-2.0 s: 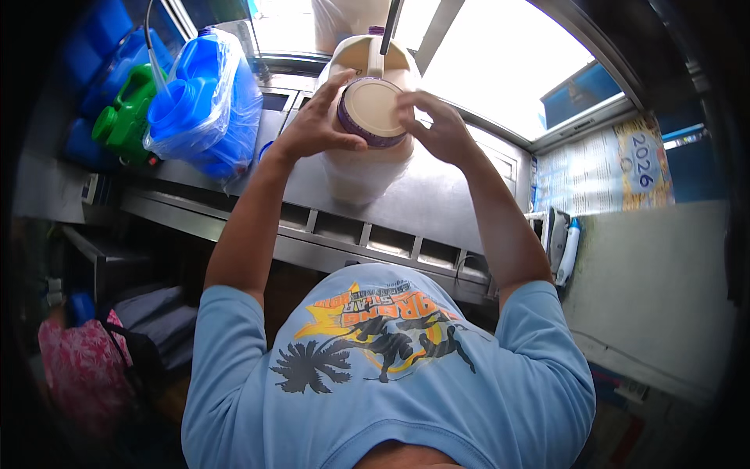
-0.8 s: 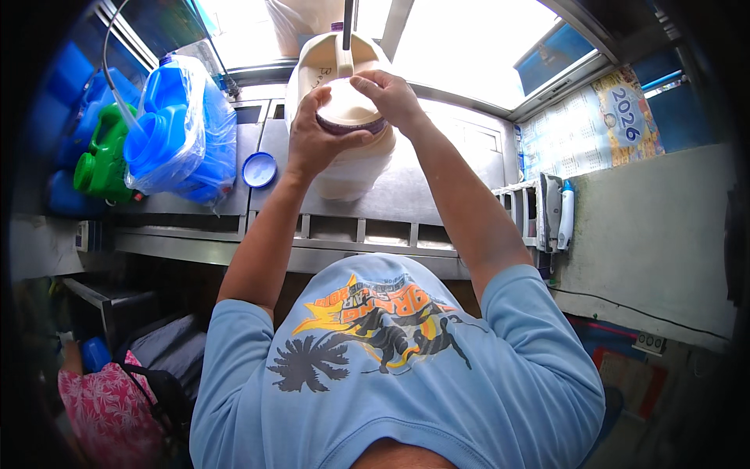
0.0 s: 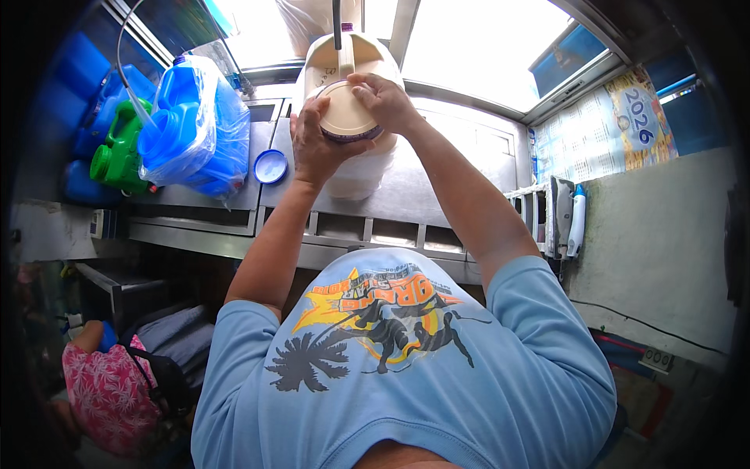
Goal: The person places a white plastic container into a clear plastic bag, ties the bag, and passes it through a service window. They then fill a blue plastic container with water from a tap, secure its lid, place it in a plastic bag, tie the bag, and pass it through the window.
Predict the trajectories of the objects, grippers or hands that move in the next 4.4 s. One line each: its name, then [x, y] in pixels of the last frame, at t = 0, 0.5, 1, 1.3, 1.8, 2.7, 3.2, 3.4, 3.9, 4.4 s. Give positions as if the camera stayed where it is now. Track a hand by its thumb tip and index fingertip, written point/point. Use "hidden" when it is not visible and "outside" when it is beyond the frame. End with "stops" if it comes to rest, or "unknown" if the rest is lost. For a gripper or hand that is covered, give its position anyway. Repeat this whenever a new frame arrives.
cream-white plastic jug: [349, 111] [349, 111] [349, 111] [349, 111] [342, 108] [396, 155] [403, 151] stops
cream lid with purple rim: [349, 111] [348, 111] [341, 112] [323, 110] [314, 113] [357, 132] stops
clear plastic bag: [354, 169] [354, 169] [354, 169] [354, 169] [352, 167] [378, 188] [404, 168] [421, 113] [415, 164] [436, 109]
left hand: [371, 148]/[326, 104] [353, 156]/[319, 86] [339, 144]/[317, 79] [318, 105]/[330, 80] [315, 103]/[325, 80] [341, 79]/[361, 74] [310, 142]/[310, 152] [187, 61]/[192, 60] [314, 188]/[276, 100] [193, 152]/[190, 123]
right hand: [355, 90]/[351, 82] [373, 77]/[366, 77] [363, 96]/[378, 85] [336, 144]/[324, 89] [326, 135]/[327, 86] [387, 123]/[407, 114] [504, 131]/[503, 133] [597, 78]/[593, 72] [500, 193]/[502, 150] [558, 125]/[562, 121]

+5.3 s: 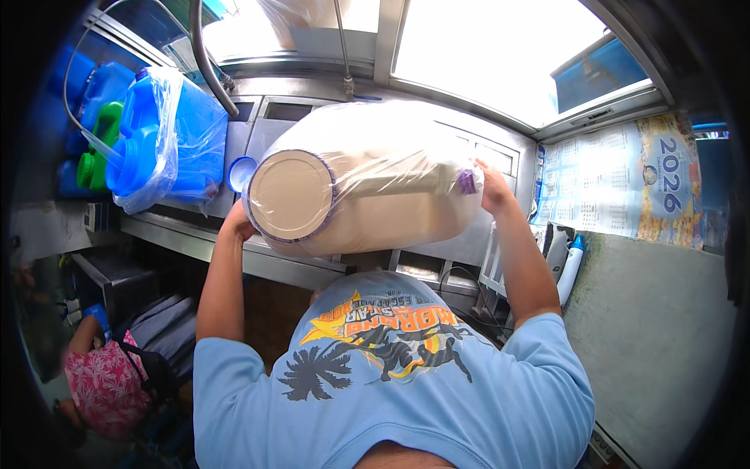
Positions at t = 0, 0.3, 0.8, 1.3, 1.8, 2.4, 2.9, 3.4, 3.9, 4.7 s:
clear plastic bag: [366, 179] [360, 181] [356, 177] [359, 206] [372, 198] [363, 192] [359, 175] [367, 190] [370, 202] [378, 178]
left hand: [259, 184]/[268, 182] [245, 197]/[227, 156] [246, 167]/[253, 150] [228, 211]/[214, 212] [205, 183]/[199, 208] [183, 185]/[229, 150] [227, 172]/[234, 142] [242, 183]/[239, 174] [251, 191]/[239, 201] [232, 117]/[223, 113]
right hand: [470, 158]/[462, 155] [506, 170]/[508, 136] [503, 139]/[493, 125] [529, 191]/[533, 185] [540, 151]/[539, 140] [524, 142]/[503, 141] [503, 117]/[499, 84] [502, 140]/[508, 139] [544, 177]/[546, 179] [541, 145]/[510, 124]

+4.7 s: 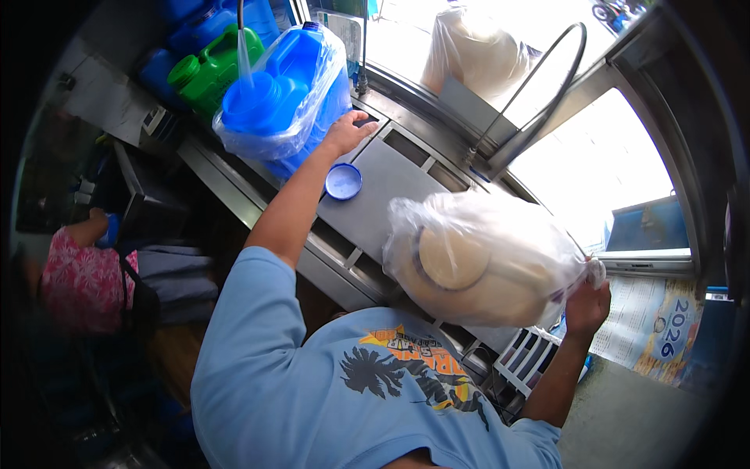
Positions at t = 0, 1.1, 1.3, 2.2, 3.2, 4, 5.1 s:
clear plastic bag: [486, 258] [484, 292] [483, 291] [486, 272] [486, 298] stops
small dark tap lever: [366, 108] [364, 89] stops
left hand: [376, 127]/[363, 116] [395, 100]/[378, 87] [397, 102]/[379, 86] [375, 153]/[370, 134] [393, 120]/[386, 102] [381, 81]/[376, 91] [400, 112]/[372, 97]
right hand: [608, 286]/[596, 264] [585, 300]/[588, 289] [585, 301]/[588, 291] [577, 280]/[576, 273] [588, 310]/[588, 304] [586, 304]/[586, 296] [587, 305]/[587, 296]

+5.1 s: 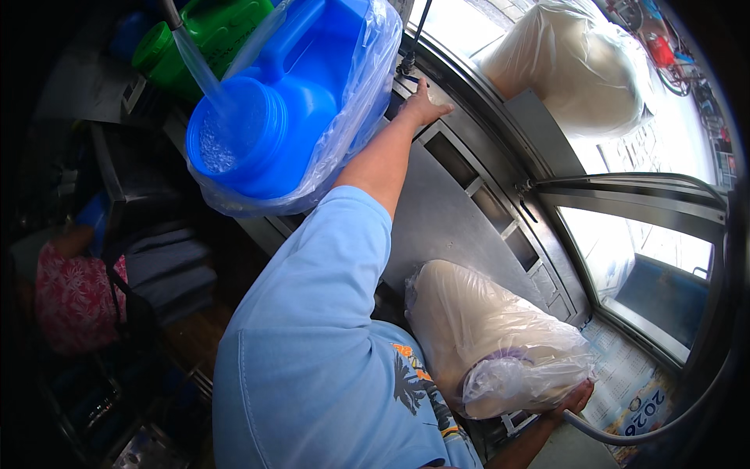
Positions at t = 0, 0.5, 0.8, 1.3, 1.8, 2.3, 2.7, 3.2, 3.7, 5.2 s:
left hand: [452, 111]/[417, 79] [452, 117]/[420, 81] [451, 119]/[419, 83] [452, 116]/[420, 82] [422, 64]/[418, 75] [440, 81]/[421, 81] [441, 84]/[420, 82] [444, 87]/[420, 80] [446, 107]/[420, 79] [440, 119]/[421, 83]

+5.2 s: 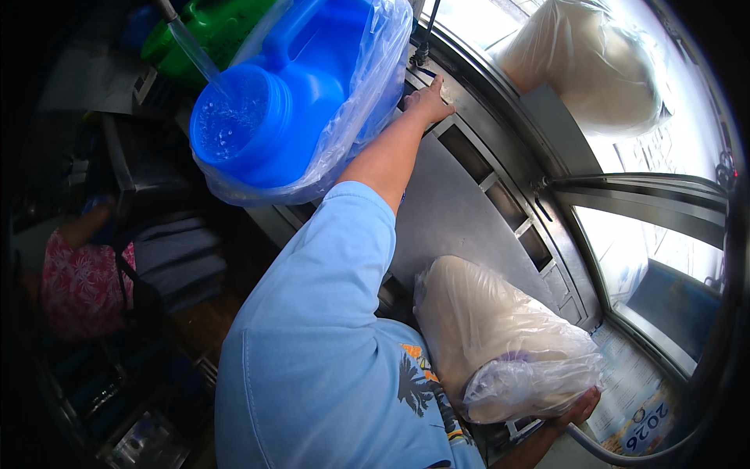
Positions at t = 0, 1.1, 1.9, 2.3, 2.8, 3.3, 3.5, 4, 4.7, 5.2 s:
clear plastic bag: [506, 342] [507, 342] [507, 348] [516, 358] stops
blue screw lid: hidden hidden [388, 192] [393, 208] [391, 384] [279, 331] [250, 295] [300, 276] [338, 235] [340, 208]
white round inner seal: hidden hidden [387, 192] [392, 208] hidden hidden hidden [164, 150] [267, 103] [257, 116]
left hand: [455, 111]/[436, 75] [452, 115]/[437, 76] [436, 153]/[431, 114] [400, 222]/[402, 178] [337, 339]/[428, 332] [215, 276]/[291, 294] [193, 247]/[270, 244] [196, 206]/[192, 79] [294, 146]/[310, 65] [300, 138]/[311, 64]
right hand: [593, 393]/[595, 383] [594, 392]/[596, 381] [593, 395]/[594, 383] [609, 417]/[606, 400] [357, 418]/[386, 397] [275, 370]/[247, 332] [251, 342]/[221, 284] [274, 306]/[310, 231] [308, 270]/[359, 197] [301, 244]/[370, 161]

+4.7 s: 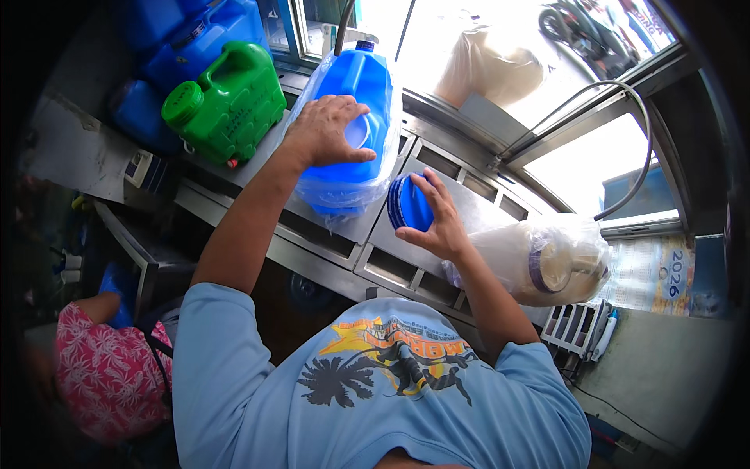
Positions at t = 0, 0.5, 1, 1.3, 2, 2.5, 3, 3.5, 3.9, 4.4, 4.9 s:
blue screw lid: [410, 205] [412, 180] [368, 123] [323, 129] [326, 137] [327, 138] [332, 129] stops
white round inner seal: [347, 129] [344, 137] [325, 133] hidden hidden hidden hidden hidden hidden hidden hidden
left hand: [368, 156]/[362, 108] [375, 146]/[362, 107] [262, 84]/[301, 74] [260, 125]/[294, 94] [351, 172]/[305, 112] [357, 171]/[304, 119] [356, 165]/[315, 113] [322, 108]/[314, 99] [334, 123]/[306, 112] [323, 111]/[313, 94] [335, 119]/[287, 84]
right hand: [397, 237]/[415, 178] [396, 210]/[419, 151] [348, 147]/[367, 88] [311, 160]/[313, 105] [319, 138]/[313, 113] [320, 142]/[312, 116] [344, 106]/[351, 96] [344, 118]/[358, 100] [336, 116]/[345, 98] [344, 110]/[347, 97] [345, 138]/[350, 118]

